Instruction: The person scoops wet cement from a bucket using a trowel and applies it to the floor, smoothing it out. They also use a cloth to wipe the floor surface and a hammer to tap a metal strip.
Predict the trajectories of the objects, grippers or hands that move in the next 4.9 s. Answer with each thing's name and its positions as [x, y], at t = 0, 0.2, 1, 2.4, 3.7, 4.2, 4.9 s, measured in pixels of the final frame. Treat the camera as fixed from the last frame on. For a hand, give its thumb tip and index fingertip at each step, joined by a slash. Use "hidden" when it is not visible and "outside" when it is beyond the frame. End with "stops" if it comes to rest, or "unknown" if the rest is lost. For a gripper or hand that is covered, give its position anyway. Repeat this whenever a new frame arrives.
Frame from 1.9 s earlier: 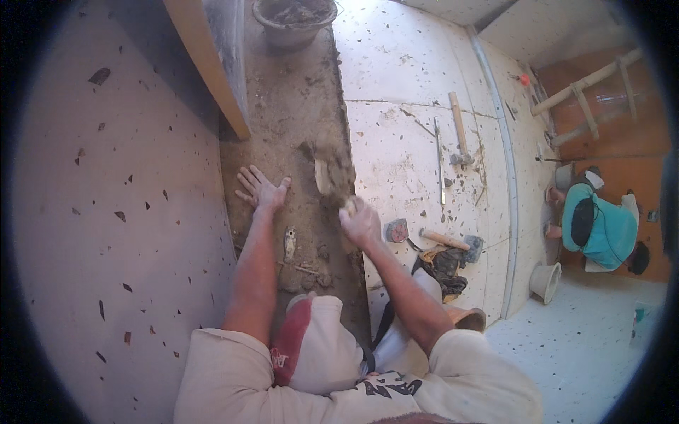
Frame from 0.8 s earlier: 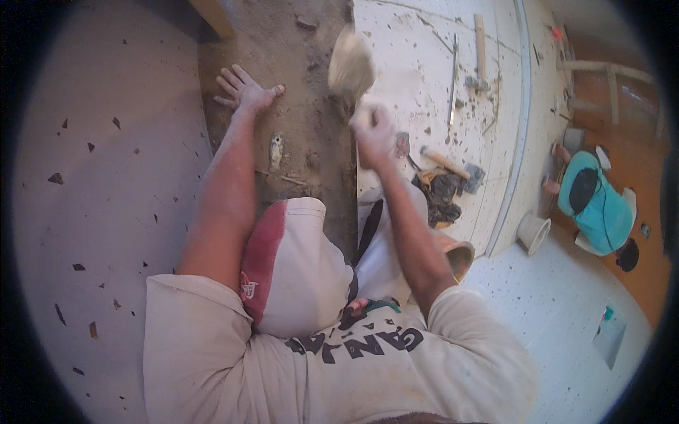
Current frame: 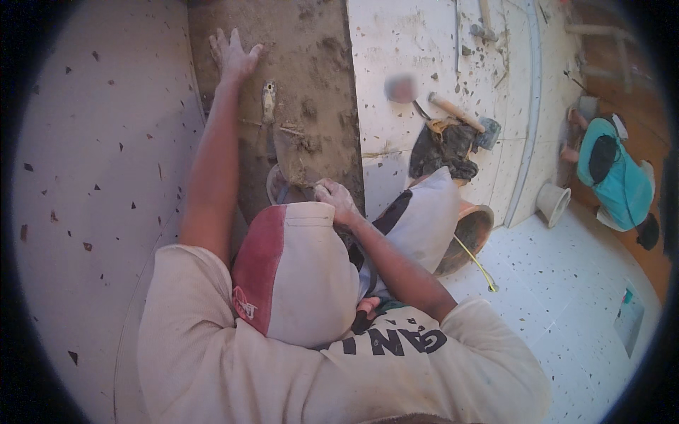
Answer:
trowel with wooden handle: [302, 170] [314, 177] [311, 181] [317, 170] [344, 137] [346, 136] [342, 95]
small whitish utility knife: [268, 101] [268, 101] [268, 101] [246, 55] [214, 54] stops
left hand: [260, 48]/[232, 31] [265, 100]/[256, 88] [274, 134]/[262, 118] [254, 80]/[244, 74] [326, 101]/[330, 81] [336, 96]/[343, 82] [329, 73]/[330, 53]
right hand: [318, 192]/[318, 189] [328, 191]/[329, 190] [332, 192]/[334, 198] [339, 185]/[341, 182] [348, 163]/[359, 160] [345, 161]/[355, 160] [333, 114]/[339, 117]

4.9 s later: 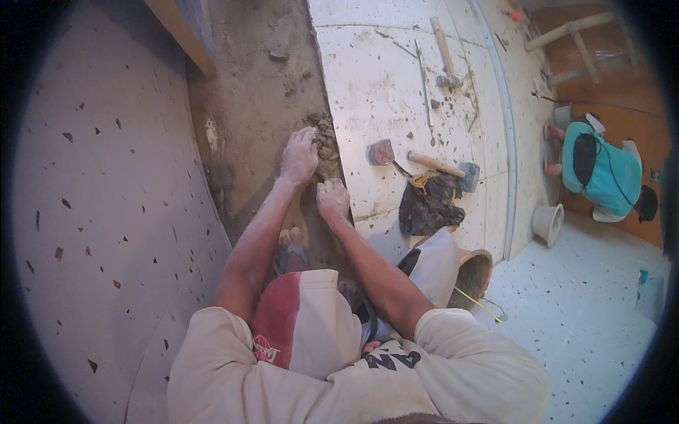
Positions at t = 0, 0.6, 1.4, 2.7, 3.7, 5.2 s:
trowel with wooden handle: [328, 165] [327, 150] [346, 114] outside [289, 95] [295, 104]
left hand: [314, 146]/[313, 128] [319, 132]/[321, 107] [231, 163]/[221, 138] [481, 276]/[476, 167] [484, 323]/[487, 232] [468, 292]/[471, 227]
right hand: [321, 184]/[328, 186] [311, 167]/[320, 167] [344, 141]/[351, 136] outside [294, 121]/[300, 111] [402, 115]/[404, 111]

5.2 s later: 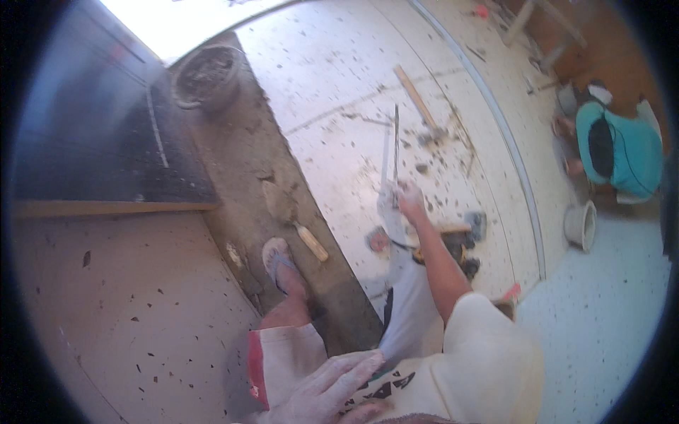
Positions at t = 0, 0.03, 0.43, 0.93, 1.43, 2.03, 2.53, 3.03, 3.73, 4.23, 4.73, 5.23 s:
long thin metal strip: [396, 151] [390, 154] [306, 137] hidden hidden hidden hidden hidden hidden hidden hidden hidden
metal hammer with wooden handle: [420, 106] [420, 106] [420, 106] [420, 106] [419, 102] [346, 126] [290, 143] [254, 179] stops
rubber mallet with wooden handle: [458, 228] [458, 228] [458, 228] [458, 228] [458, 228] [458, 228] [458, 228] [458, 228] [462, 220] [520, 234] stops
black and yellow cloth: [456, 252] [456, 252] [456, 252] [456, 252] [456, 252] [456, 252] [456, 252] [456, 252] [456, 252] [456, 252] [469, 243] [383, 176]
left hand: [373, 404]/[378, 365] [371, 404]/[377, 365] [365, 401]/[374, 365] [359, 412]/[359, 373] [361, 394]/[357, 356] [363, 402]/[367, 364] [348, 406]/[349, 369] unknown
right hand: [395, 189]/[398, 182] [391, 193]/[392, 185] [318, 168]/[322, 156] [344, 78]/[356, 65] [419, 137]/[437, 122] [364, 131]/[376, 124] [308, 164]/[314, 158] [297, 185]/[305, 167] [467, 224]/[470, 214] [452, 248]/[470, 250] [484, 237]/[497, 240] [385, 157]/[395, 155]

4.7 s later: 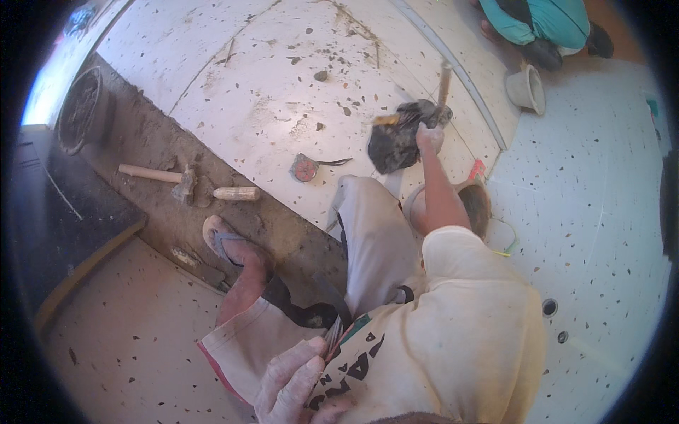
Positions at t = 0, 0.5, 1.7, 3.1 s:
rubber mallet with wooden handle: [443, 90] [443, 90] [443, 123] [448, 135]
black and yellow cloth: [404, 136] [276, 103] [297, 82] [387, 64]
left hand: [353, 387]/[317, 358] [344, 387]/[306, 349] [269, 131]/[240, 108] [395, 72]/[400, 56]
right hand: [420, 124]/[436, 123] [277, 85]/[288, 78] [429, 122]/[432, 119] [424, 113]/[433, 110]

